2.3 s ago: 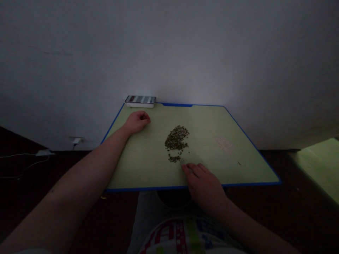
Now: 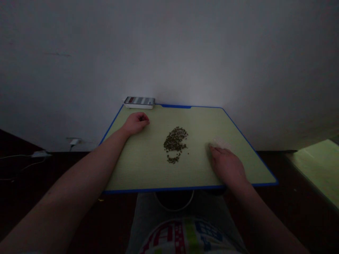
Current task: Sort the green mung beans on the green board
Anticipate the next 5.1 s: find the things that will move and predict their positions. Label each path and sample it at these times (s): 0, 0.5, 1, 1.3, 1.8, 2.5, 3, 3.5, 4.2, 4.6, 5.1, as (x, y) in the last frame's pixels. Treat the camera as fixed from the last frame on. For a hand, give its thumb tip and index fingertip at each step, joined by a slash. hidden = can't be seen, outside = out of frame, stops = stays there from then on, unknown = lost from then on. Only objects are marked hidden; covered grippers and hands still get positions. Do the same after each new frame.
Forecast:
clear plastic protractor: (210, 146) (190, 156) (184, 154) (184, 154) (180, 153) (192, 156) (191, 158) (190, 159) (189, 161) (183, 168) (191, 162)
right hand: (215, 157)/(209, 148) (199, 163)/(189, 156) (193, 160)/(182, 154) (192, 159)/(181, 155) (190, 156)/(180, 154) (201, 159)/(194, 156) (201, 161)/(193, 158) (198, 162)/(191, 159) (197, 163)/(189, 161) (194, 179)/(182, 172) (201, 173)/(190, 165)

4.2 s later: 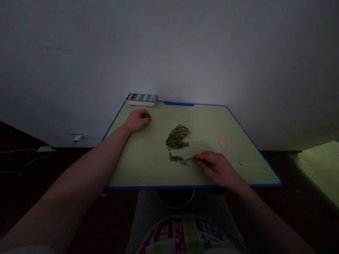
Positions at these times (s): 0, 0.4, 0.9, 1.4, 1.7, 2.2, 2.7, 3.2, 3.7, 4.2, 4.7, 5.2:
clear plastic protractor: (191, 159) (185, 166) (193, 161) (194, 155) (188, 165) (182, 166) (193, 160) (187, 158) (208, 146) (202, 155) (188, 154) (188, 160)
right hand: (199, 161)/(191, 159) (196, 177)/(184, 170) (203, 171)/(192, 164) (198, 167)/(191, 159) (197, 176)/(189, 168) (188, 179)/(181, 170) (195, 172)/(191, 162) (189, 169)/(184, 160) (209, 153)/(206, 148) (208, 164)/(202, 156) (198, 156)/(187, 154) (200, 161)/(188, 161)

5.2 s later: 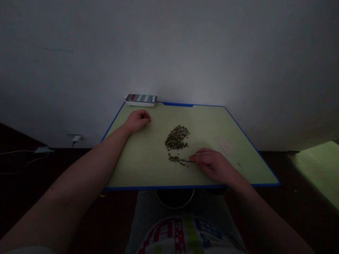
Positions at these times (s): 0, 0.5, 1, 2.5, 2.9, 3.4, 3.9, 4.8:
clear plastic protractor: (187, 160) (188, 166) (186, 161) (189, 158) (181, 162) (192, 153) (195, 147) (186, 151)
right hand: (199, 161)/(187, 161) (200, 169)/(188, 167) (195, 173)/(186, 163) (196, 170)/(188, 161) (190, 173)/(181, 165) (194, 163)/(189, 154) (197, 155)/(193, 149) (195, 158)/(185, 153)

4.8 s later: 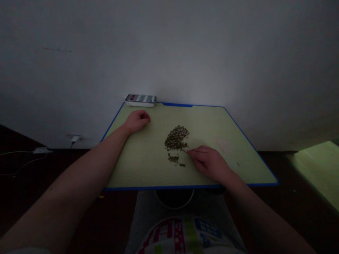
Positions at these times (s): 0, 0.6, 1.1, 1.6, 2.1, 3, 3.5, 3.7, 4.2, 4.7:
clear plastic protractor: (185, 151) (185, 161) (186, 156) (185, 162) (197, 157) (184, 167) (181, 180) (183, 176) (187, 168) (186, 163)
right hand: (195, 158)/(184, 153) (198, 166)/(185, 164) (195, 160)/(186, 157) (195, 166)/(185, 164) (203, 162)/(198, 153) (191, 167)/(183, 160) (190, 182)/(181, 173) (193, 179)/(183, 171) (194, 170)/(187, 162) (194, 167)/(188, 158)

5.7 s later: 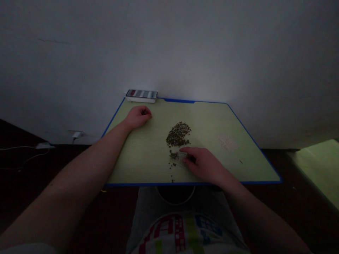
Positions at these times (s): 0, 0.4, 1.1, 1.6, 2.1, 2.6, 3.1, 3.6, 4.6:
clear plastic protractor: (179, 157) (169, 166) (181, 175) (183, 171) (176, 174) (183, 179) (172, 171) (175, 164) (195, 165)
right hand: (185, 159)/(178, 150) (175, 161)/(165, 158) (189, 173)/(177, 167) (191, 170)/(181, 165) (184, 172)/(173, 167) (192, 179)/(181, 174) (181, 185)/(171, 177) (180, 181)/(173, 169) (206, 177)/(194, 167)

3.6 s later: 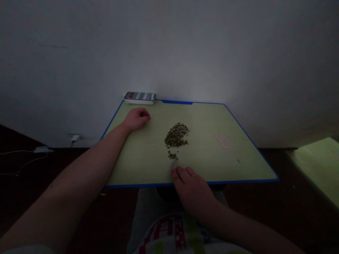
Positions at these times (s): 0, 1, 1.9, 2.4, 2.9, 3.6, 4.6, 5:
clear plastic protractor: (174, 165) (194, 165) (181, 164) (204, 147) (200, 155) (183, 150) (179, 166) (180, 175)
right hand: (179, 182)/(172, 169) (205, 177)/(192, 167) (188, 174)/(179, 166) (206, 154)/(201, 148) (208, 162)/(200, 156) (190, 148)/(183, 145) (186, 163)/(179, 159) (188, 172)/(181, 169)

